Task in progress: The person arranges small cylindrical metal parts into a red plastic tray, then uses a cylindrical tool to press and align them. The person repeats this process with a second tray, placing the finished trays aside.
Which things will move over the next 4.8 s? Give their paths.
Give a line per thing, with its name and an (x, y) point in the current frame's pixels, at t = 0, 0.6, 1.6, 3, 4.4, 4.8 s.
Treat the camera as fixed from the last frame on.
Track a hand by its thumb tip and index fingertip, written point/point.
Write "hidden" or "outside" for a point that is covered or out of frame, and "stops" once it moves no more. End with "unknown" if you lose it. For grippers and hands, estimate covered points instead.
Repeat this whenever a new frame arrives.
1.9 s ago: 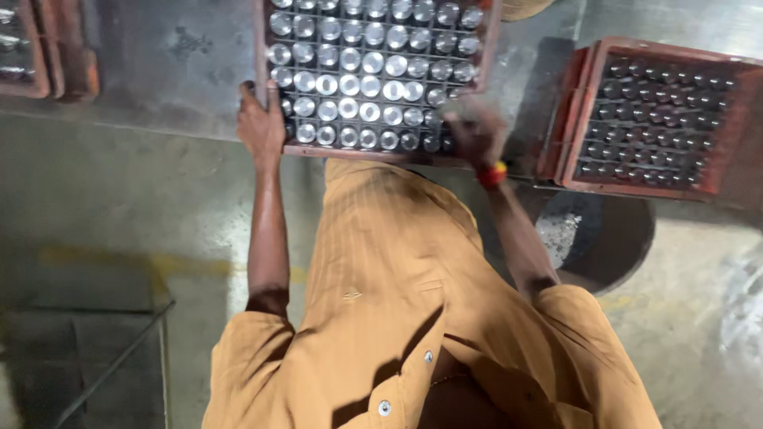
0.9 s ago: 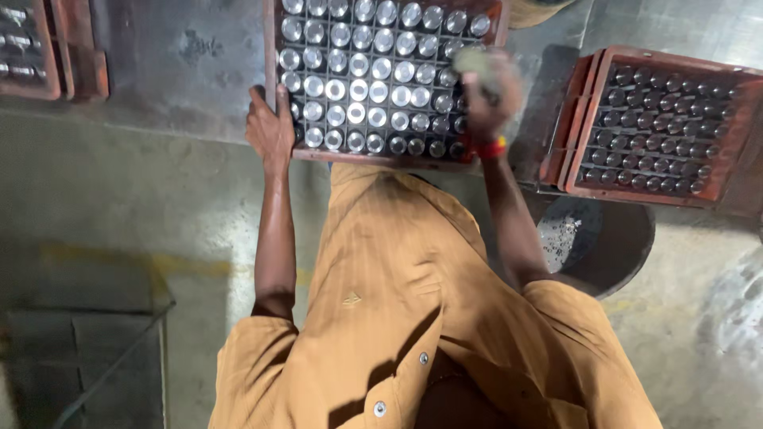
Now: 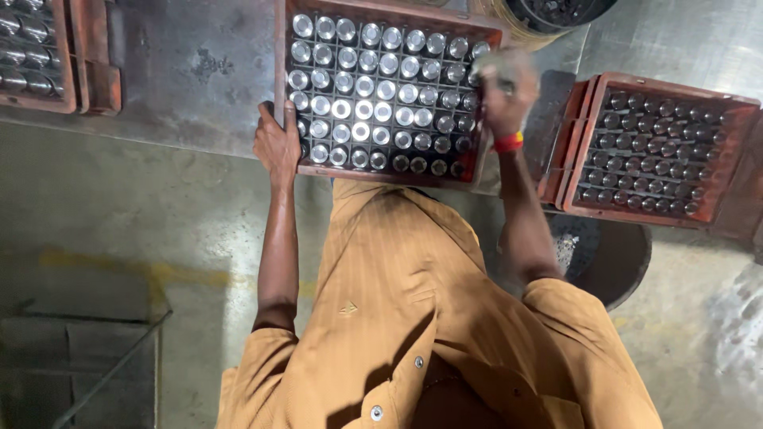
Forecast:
pale cylindrical pressing tool: (498, 69) (500, 40) (422, 46) (445, 73) (427, 146) (426, 165)
right hand: (494, 63)/(518, 39) (497, 31)/(519, 7) (409, 50)/(418, 26) (439, 77)/(452, 57) (415, 157)/(426, 143) (421, 172)/(429, 163)

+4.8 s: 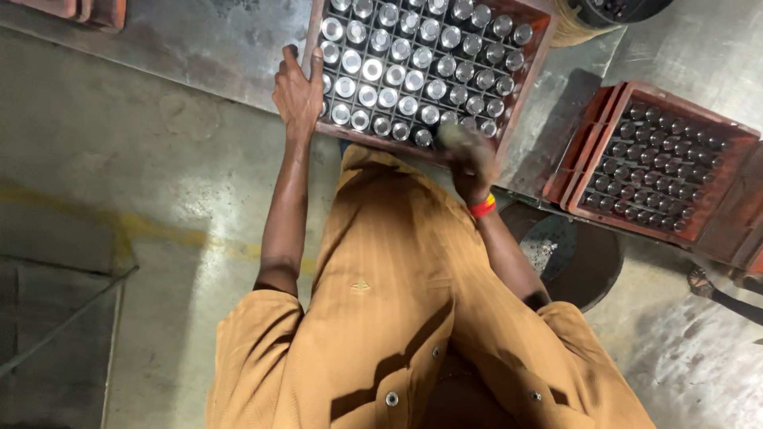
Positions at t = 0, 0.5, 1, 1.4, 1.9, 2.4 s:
red plastic tray of metal cylinders: (424, 64) (425, 65) (425, 60) (420, 50) (399, 34) (398, 31)
pale cylindrical pressing tool: (459, 141) (428, 120) (405, 91) (410, 97) (412, 105) (445, 93)
left hand: (318, 52)/(294, 49) (322, 52)/(297, 50) (321, 50)/(299, 47) (311, 44)/(300, 43) outside outside
right hand: (451, 148)/(465, 139) (417, 126)/(427, 110) (401, 97)/(410, 72) (409, 104)/(434, 79) (415, 97)/(445, 82) (447, 88)/(475, 64)

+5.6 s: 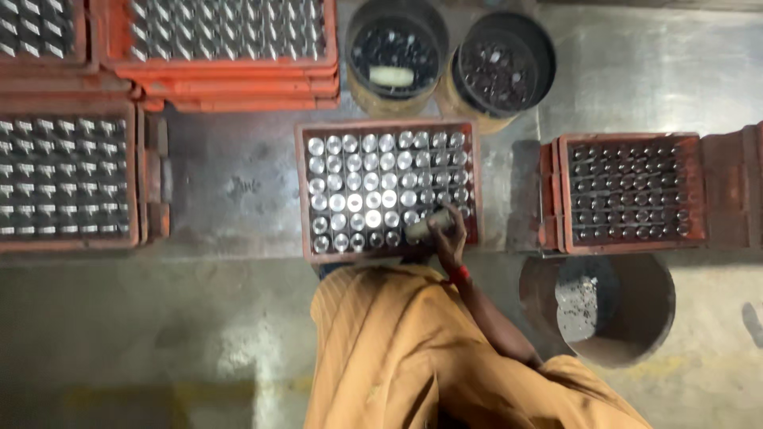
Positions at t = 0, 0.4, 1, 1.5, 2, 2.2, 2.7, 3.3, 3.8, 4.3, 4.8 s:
pale cylindrical pressing tool: (428, 226) (430, 227) (415, 230) (385, 219) (382, 203) (403, 189) (393, 176) (397, 152) (378, 143) (368, 139) (342, 137)
right hand: (431, 222)/(443, 204) (432, 223)/(445, 203) (415, 231)/(430, 208) (379, 222)/(379, 210) (378, 205)/(381, 188) (391, 194)/(399, 178) (378, 175)/(384, 156) (384, 154)/(394, 133) (365, 143)/(369, 122) (356, 141)/(360, 124) (324, 136)/(330, 113)

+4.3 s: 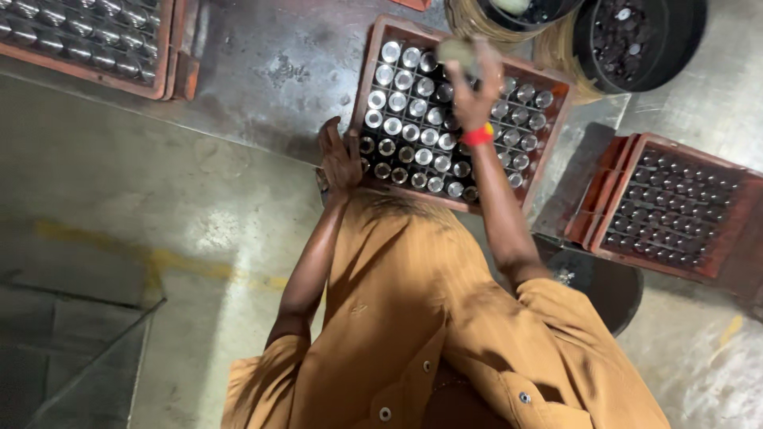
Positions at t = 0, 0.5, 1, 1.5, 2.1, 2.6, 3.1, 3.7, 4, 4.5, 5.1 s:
pale cylindrical pressing tool: (461, 56) (432, 42) (438, 84) (427, 107) (398, 125) (418, 136) (415, 162) (415, 163) (406, 136) (385, 138) (378, 144)
left hand: (352, 128)/(337, 116) (352, 129)/(341, 117) (354, 130)/(343, 118) (355, 130)/(343, 117) (352, 129)/(341, 116) (352, 132)/(343, 119) (352, 132)/(344, 120) (335, 124)/(338, 123) stops
right hand: (446, 53)/(461, 32) (411, 33)/(431, 5) (424, 76)/(441, 50) (419, 97)/(433, 71) (388, 127)/(384, 120) (411, 144)/(430, 128) (405, 168)/(415, 151) (401, 170)/(413, 158) (394, 143)/(406, 127) (372, 145)/(376, 131) (365, 156)/(365, 140)

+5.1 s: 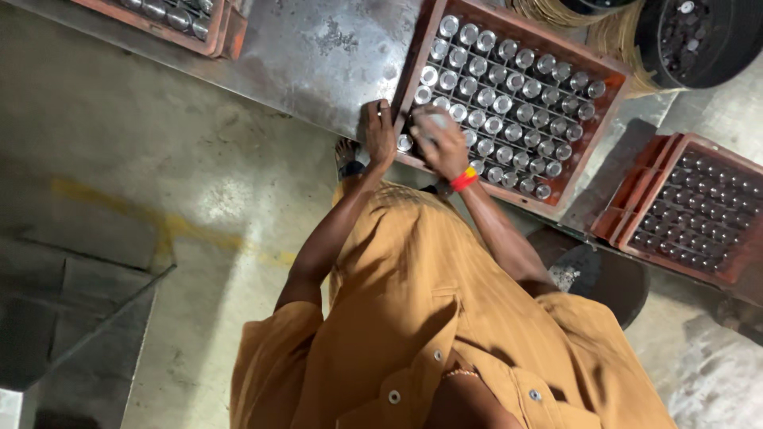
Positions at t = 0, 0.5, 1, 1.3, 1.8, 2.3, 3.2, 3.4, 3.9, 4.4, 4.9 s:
pale cylindrical pressing tool: (429, 122) (456, 68) (473, 48) (478, 21) (469, 8) (488, 15) (504, 186) (548, 163) (573, 97) (554, 89) (526, 135)
left hand: (386, 93)/(383, 91) (383, 94)/(384, 92) (385, 98)/(385, 94) (385, 95)/(384, 90) (389, 96)/(388, 91) (385, 94)/(383, 90) (391, 98)/(377, 85) (418, 72)/(396, 58) (430, 47)/(405, 56) (428, 46)/(406, 55) (421, 48)/(395, 47)
right hand: (415, 133)/(417, 116) (445, 61)/(459, 39) (456, 47)/(477, 24) (465, 12)/outside outside outside (505, 192)/(526, 179) (543, 168)/(565, 161) (571, 100)/(604, 80) (540, 90)/(557, 69) (521, 139)/(539, 126)

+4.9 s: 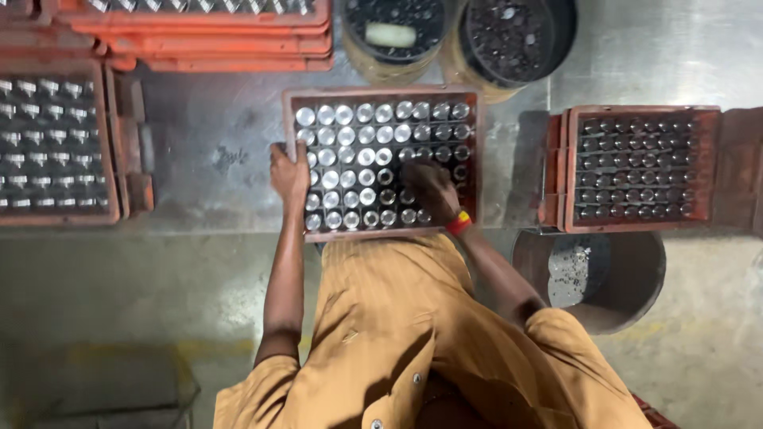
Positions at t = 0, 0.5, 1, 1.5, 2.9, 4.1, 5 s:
red plastic tray of metal cylinders: (384, 162) (396, 162) (406, 155) (399, 161) (618, 180) outside (696, 167)
pale cylindrical pressing tool: (418, 175) (500, 49) (508, 47) stops
left hand: (302, 142)/(284, 147) (302, 138)/(276, 144) (311, 134)/(285, 136) (313, 133)/(300, 145) (529, 174)/(504, 175) (450, 197)/(439, 203) (333, 267)/(337, 276)
right hand: (411, 183)/(417, 169) (487, 59)/(487, 25) (490, 146)/(490, 133) (464, 139)/(462, 141) (681, 148)/(677, 168) (617, 186)/(648, 159) (415, 242)/(403, 224)

